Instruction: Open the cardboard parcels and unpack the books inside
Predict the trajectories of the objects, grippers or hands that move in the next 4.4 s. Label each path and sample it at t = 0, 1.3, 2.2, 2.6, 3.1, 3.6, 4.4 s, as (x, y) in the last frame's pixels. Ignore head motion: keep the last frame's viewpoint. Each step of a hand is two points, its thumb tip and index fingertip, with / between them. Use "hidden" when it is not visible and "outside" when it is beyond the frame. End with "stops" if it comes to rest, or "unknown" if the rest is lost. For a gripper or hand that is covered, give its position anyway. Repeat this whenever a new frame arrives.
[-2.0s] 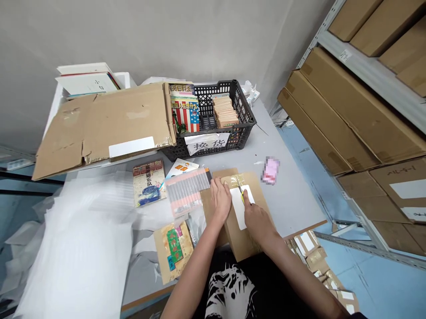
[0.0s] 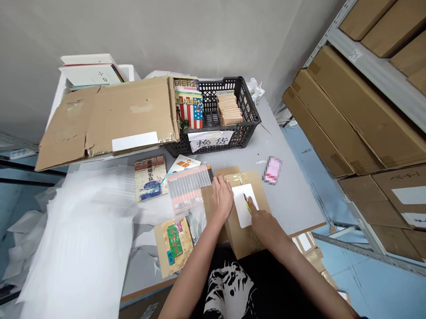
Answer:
small cardboard box with white labels: (241, 211) (241, 210) (217, 206) (217, 190) (218, 185) (222, 184) (223, 186)
yellow and black utility knife: (249, 206) (295, 265) (264, 204) (238, 208) (246, 204) (254, 190) (247, 189)
left hand: (226, 182)/(226, 179) (225, 178)/(224, 174) (183, 236)/(172, 230) (218, 225)/(198, 187) (231, 220)/(211, 177) (202, 178)/(197, 169) (206, 178)/(202, 170)
right hand: (260, 219)/(250, 198) (296, 254)/(286, 248) (266, 202)/(258, 195) (236, 204)/(230, 204) (246, 199)/(237, 195) (258, 196)/(247, 178) (269, 203)/(248, 180)

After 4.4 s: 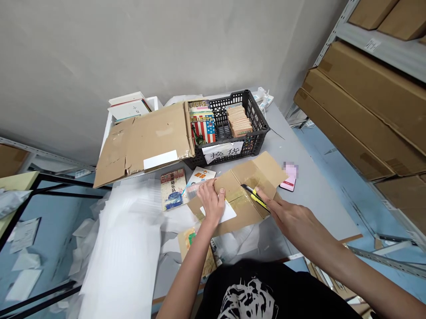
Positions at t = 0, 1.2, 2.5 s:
small cardboard box with white labels: (236, 195) (240, 202) (247, 206)
yellow and black utility knife: (258, 198) (271, 210) (297, 230)
left hand: (219, 188)/(216, 181) (226, 187)/(223, 187) (242, 185)/(237, 187)
right hand: (281, 212)/(258, 189) (300, 231)/(272, 200) (325, 257)/(301, 221)

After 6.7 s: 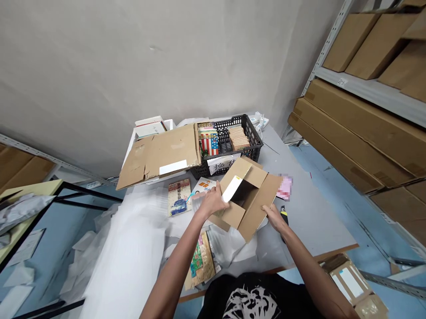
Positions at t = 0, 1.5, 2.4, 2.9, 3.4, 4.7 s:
small cardboard box with white labels: (244, 198) (242, 219) (232, 224) (239, 225) (242, 231) (239, 234)
left hand: (226, 204)/(219, 182) (207, 205)/(212, 204) (203, 213)/(206, 216) (216, 230)/(215, 214) (214, 244)/(217, 217) (242, 266)/(244, 249)
right hand: (261, 206)/(258, 205) (240, 238)/(232, 229) (224, 271)/(217, 268) (249, 204)/(245, 188) (261, 182)/(259, 183) (271, 220)/(269, 222)

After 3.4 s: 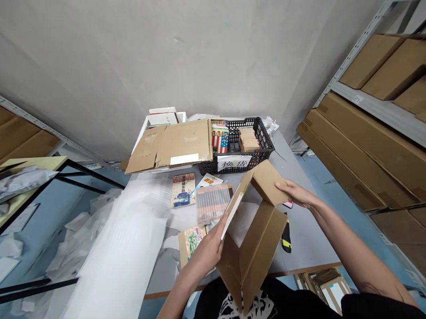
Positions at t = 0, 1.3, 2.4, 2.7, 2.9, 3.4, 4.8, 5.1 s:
small cardboard box with white labels: (252, 230) (242, 234) (229, 233) (227, 240) (227, 240) (204, 218) (175, 153) (175, 150)
left hand: (221, 239)/(227, 213) (244, 266)/(246, 249) (188, 214)/(184, 212) (187, 231)/(180, 226) (186, 246)/(181, 241) (138, 246)/(124, 239) (141, 153)/(138, 148) (144, 151)/(136, 147)
right hand: (274, 185)/(271, 186) (275, 224)/(271, 226) (258, 212)/(256, 212) (254, 215)/(254, 219) (259, 226)/(261, 227) (257, 210)/(260, 202) unknown

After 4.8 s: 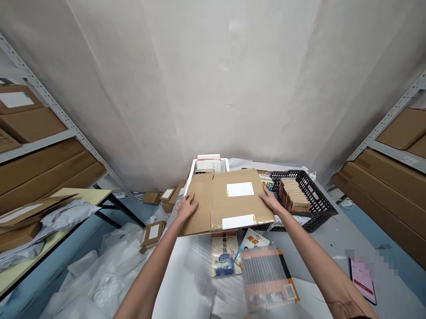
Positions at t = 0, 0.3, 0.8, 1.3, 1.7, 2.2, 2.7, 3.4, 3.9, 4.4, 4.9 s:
small cardboard box with white labels: (226, 201) (227, 198) (231, 196) (245, 237) outside (273, 302) (278, 285) (291, 297) outside hidden hidden
stack of flattened cardboard boxes: hidden hidden (231, 198) (245, 251) outside (271, 291) (280, 260) (291, 279) outside hidden outside
left hand: (197, 200)/(192, 193) (200, 198)/(191, 192) (196, 200)/(191, 196) (198, 246)/(200, 234) (202, 296)/(206, 297) (209, 290)/(207, 271) (220, 275)/(215, 259) (228, 280)/(227, 275) outside/(312, 294) outside outside

